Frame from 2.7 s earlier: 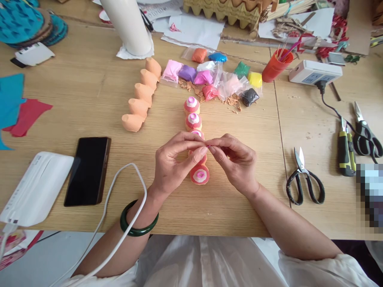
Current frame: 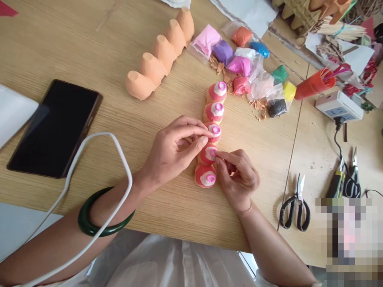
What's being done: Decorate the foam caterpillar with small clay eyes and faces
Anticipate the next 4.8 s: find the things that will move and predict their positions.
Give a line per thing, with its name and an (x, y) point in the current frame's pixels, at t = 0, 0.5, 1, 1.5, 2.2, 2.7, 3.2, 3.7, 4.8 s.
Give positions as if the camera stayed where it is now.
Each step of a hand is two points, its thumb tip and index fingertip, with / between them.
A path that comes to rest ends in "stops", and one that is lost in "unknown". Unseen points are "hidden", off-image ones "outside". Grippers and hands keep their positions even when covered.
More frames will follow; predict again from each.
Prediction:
left hand: (213, 139)/(216, 139) (220, 155)/(230, 151) (225, 161)/(229, 160) (223, 158)/(225, 159) (212, 143)/(218, 140) (214, 148)/(221, 142) (216, 153)/(221, 145) (214, 151)/(219, 147) (215, 149)/(219, 141)
right hand: (216, 158)/(213, 154) (222, 159)/(219, 158) (223, 160)/(222, 169) (224, 163)/(225, 157) (218, 159)/(218, 159) (217, 159)/(216, 159) (218, 159)/(216, 158) (220, 158)/(218, 158) (250, 150)/(248, 150)

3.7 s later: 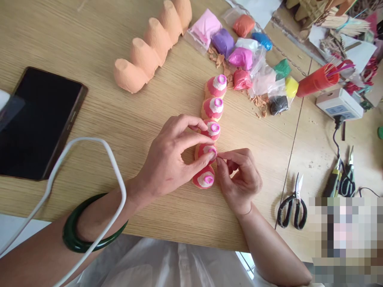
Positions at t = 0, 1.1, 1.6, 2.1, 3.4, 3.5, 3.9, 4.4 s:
left hand: (213, 151)/(218, 146) (214, 148)/(218, 140) (208, 143)/(215, 139) (214, 160)/(222, 145) (211, 155)/(221, 145) (211, 155)/(221, 146) (211, 155)/(220, 147) (217, 151)/(215, 143)
right hand: (218, 158)/(217, 158) (251, 149)/(249, 149) (253, 145)/(247, 154) (231, 157)/(224, 153) (226, 170)/(216, 153) (227, 170)/(217, 153) (232, 161)/(222, 150) (224, 162)/(214, 155)

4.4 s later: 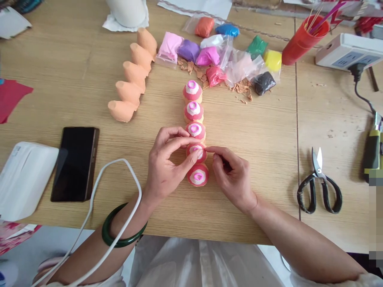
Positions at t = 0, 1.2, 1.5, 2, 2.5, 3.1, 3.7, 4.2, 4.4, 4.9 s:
left hand: (201, 148)/(199, 142) (196, 156)/(204, 145) (197, 154)/(204, 146) (194, 152)/(202, 146) (197, 155)/(203, 146) (187, 142)/(193, 140) (189, 152)/(197, 152) (204, 175)/(205, 159) (210, 185)/(210, 163) (204, 165)/(201, 151)
right hand: (215, 157)/(203, 153) (216, 155)/(205, 152) (217, 155)/(205, 152) (218, 155)/(206, 152) (217, 156)/(206, 153) (220, 139)/(218, 141) (217, 145)/(217, 142) (219, 143)/(221, 150) (211, 151)/(217, 152) (207, 160)/(208, 161)

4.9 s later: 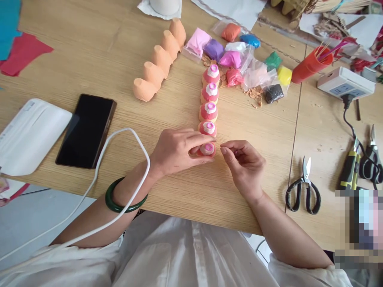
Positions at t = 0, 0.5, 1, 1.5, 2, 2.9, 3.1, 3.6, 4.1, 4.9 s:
left hand: (214, 153)/(213, 141) (212, 151)/(213, 148) (211, 152)/(215, 148) (211, 153)/(214, 149) (217, 152)/(217, 147) (216, 151)/(216, 147) (217, 151)/(216, 148) (216, 152)/(217, 149) stops
right hand: (220, 148)/(220, 149) (214, 153)/(211, 152) (214, 153)/(210, 152) (222, 149)/(216, 143) (229, 140)/(221, 139) (227, 142)/(219, 140) stops

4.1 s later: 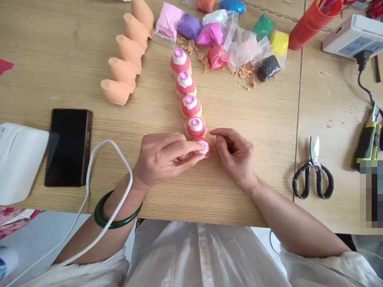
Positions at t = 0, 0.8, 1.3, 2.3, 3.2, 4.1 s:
left hand: (205, 150)/(205, 151) (205, 150)/(204, 149) (206, 149)/(203, 152) (192, 134)/(196, 136) (201, 148)/(203, 145) (202, 151)/(203, 142)
right hand: (218, 137)/(208, 136) (218, 137)/(208, 136) (218, 137)/(208, 137) (217, 139)/(208, 138) (215, 155)/(202, 151) (234, 129)/(228, 123)

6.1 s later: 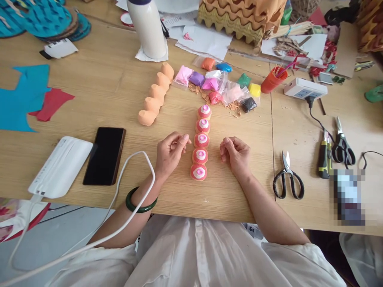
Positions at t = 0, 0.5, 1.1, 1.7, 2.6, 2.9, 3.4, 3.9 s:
pink and white decorated caterpillar strip: (202, 140) (202, 140) (202, 140) (202, 140) (202, 140) (202, 140) (190, 130) (187, 128)
bag of magenta clay: (210, 84) (210, 84) (210, 84) (210, 84) (210, 80) (225, 87) (204, 118) (216, 142)
left hand: (189, 135)/(189, 145) (194, 140)/(196, 142) (200, 146)/(202, 146) (190, 137)/(192, 137) (186, 135)/(191, 135) (190, 139)/(193, 132) (184, 134)/(187, 126) (200, 145)/(210, 142)
right hand: (223, 136)/(222, 146) (216, 143)/(216, 145) (213, 145)/(212, 146) (222, 137)/(222, 138) (219, 78)/(223, 78) (236, 88)/(242, 103) (211, 115)/(212, 129) (223, 133)/(227, 146)

